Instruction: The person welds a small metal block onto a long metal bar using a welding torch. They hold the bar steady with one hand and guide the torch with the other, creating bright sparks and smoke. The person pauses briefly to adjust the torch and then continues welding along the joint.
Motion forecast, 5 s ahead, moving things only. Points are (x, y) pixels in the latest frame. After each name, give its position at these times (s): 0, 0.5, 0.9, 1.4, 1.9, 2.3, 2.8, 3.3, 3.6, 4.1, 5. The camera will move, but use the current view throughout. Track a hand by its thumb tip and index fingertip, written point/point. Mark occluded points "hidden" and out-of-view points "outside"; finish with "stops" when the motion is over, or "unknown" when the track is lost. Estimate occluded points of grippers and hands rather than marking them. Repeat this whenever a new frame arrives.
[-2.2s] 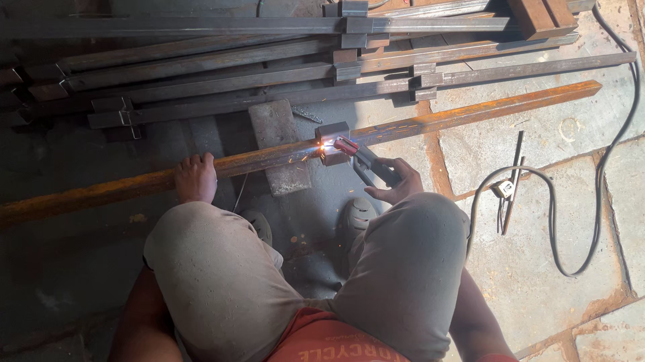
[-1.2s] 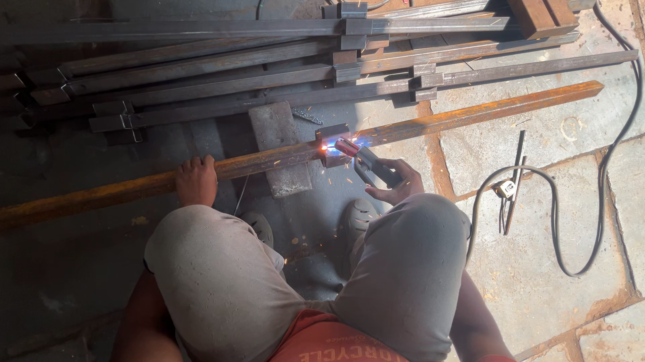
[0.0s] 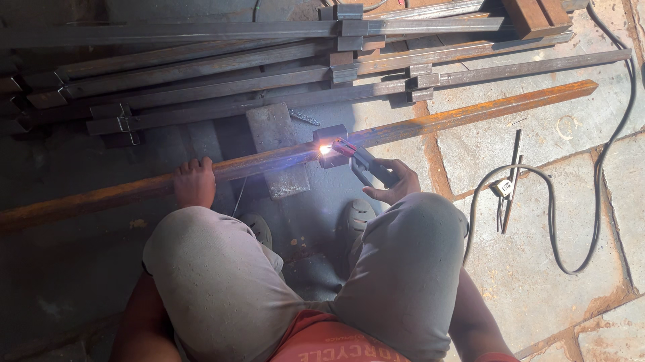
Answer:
right hand: (357, 188)/(371, 155) (357, 187)/(371, 154) (355, 185)/(371, 151) (364, 184)/(381, 151) (362, 190)/(374, 159) (360, 188)/(372, 157) (374, 185)/(393, 158) (369, 188)/(386, 159) (366, 186)/(384, 157) stops

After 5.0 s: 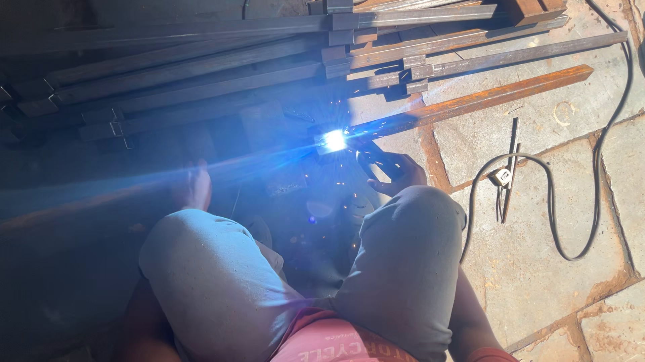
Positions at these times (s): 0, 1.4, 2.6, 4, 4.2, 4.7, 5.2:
red and black electrode holder: (375, 157) (376, 157) (373, 155) (411, 159) (406, 160) (458, 162) (442, 99)
thin welding rod: (236, 202) (236, 202) (236, 202) (236, 202) (236, 202) (236, 202) (227, 191)
left hand: (205, 157)/(205, 150) (209, 157)/(207, 154) (206, 160)/(202, 157) (208, 167)/(205, 167) (209, 168)/(204, 158) (236, 203)/(224, 193) (233, 188)/(224, 187)
right hand: (363, 180)/(376, 149) (362, 180)/(378, 149) (360, 178)/(376, 147) (429, 172)/(404, 168) (433, 185)/(412, 176) (443, 182)/(440, 166) (426, 109)/(447, 100)

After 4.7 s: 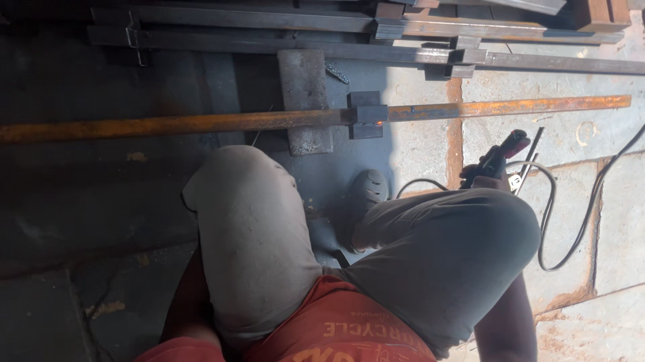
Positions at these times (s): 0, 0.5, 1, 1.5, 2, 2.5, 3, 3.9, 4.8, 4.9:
red and black electrode holder: (494, 161) (504, 92) (554, 162) (463, 159) (469, 203) (471, 202) (473, 203) (521, 182) (532, 211) (529, 214)
thin welding rod: (256, 139) (251, 138) (210, 201) (279, 102) (396, 214) (381, 231) (364, 299) (379, 131) (486, 129) (478, 130)
left hand: (253, 153)/(242, 139) (251, 136)/(242, 132) (201, 230)/(206, 224) (209, 150)/(213, 132) (430, 166)/(398, 144) (423, 184)/(391, 165) (456, 226)/(432, 234) (426, 196)/(424, 131) (221, 133)/(221, 121) (216, 127)/(214, 114)
right hand: (473, 177)/(472, 161) (483, 98)/(507, 94) (540, 144)/(535, 131) (455, 181)/(439, 141) (501, 225)/(432, 188) (504, 227)/(433, 193) (487, 223)/(434, 192) (522, 200)/(492, 162) (474, 222)/(532, 201) (474, 226)/(530, 204)

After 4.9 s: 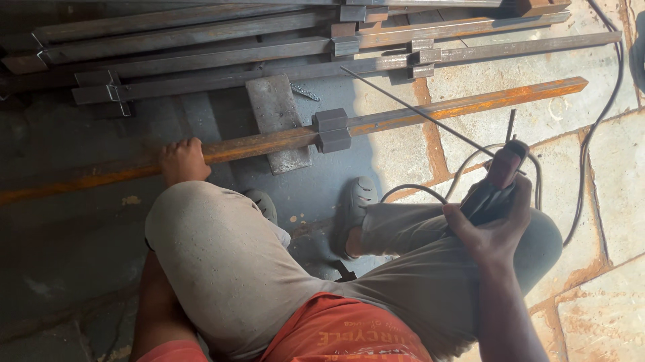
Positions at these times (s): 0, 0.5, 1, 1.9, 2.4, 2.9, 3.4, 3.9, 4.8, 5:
red and black electrode holder: (496, 187) (441, 187) (448, 188) (424, 189) (422, 189) (421, 193) (424, 197) (419, 196) stops
thin welding rod: (428, 118) (379, 137) (385, 140) (368, 147) stops
left hand: (201, 161)/(197, 149) (196, 156)/(192, 145) (206, 157)/(197, 144) (199, 151)/(194, 140) (197, 147)/(194, 139) (199, 150)/(194, 139) (197, 145)/(194, 138) (198, 147)/(193, 138) stops
right hand: (448, 209)/(496, 178) (409, 208)/(445, 169) (418, 210)/(453, 173) (400, 213)/(432, 172) (400, 214)/(431, 174) (398, 217)/(429, 179) (397, 220)/(428, 181) (396, 217)/(428, 178) stops

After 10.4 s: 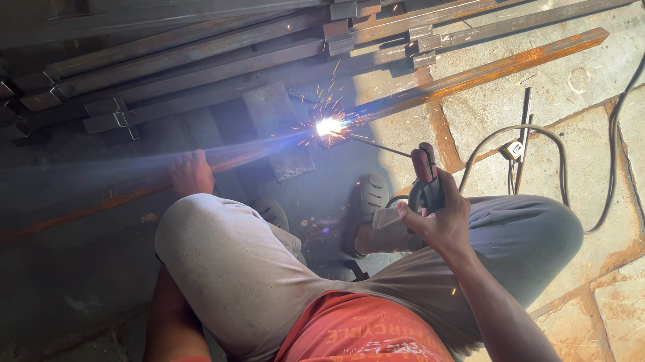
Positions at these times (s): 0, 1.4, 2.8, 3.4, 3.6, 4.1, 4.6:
red and black electrode holder: (425, 181) (424, 180) (440, 179) (435, 178) stops
thin welding rod: (376, 145) (376, 146) (389, 139) stops
right hand: (402, 206)/(426, 173) (400, 205)/(426, 171) (413, 203)/(440, 172) (410, 201)/(440, 166) (409, 201)/(438, 166) stops

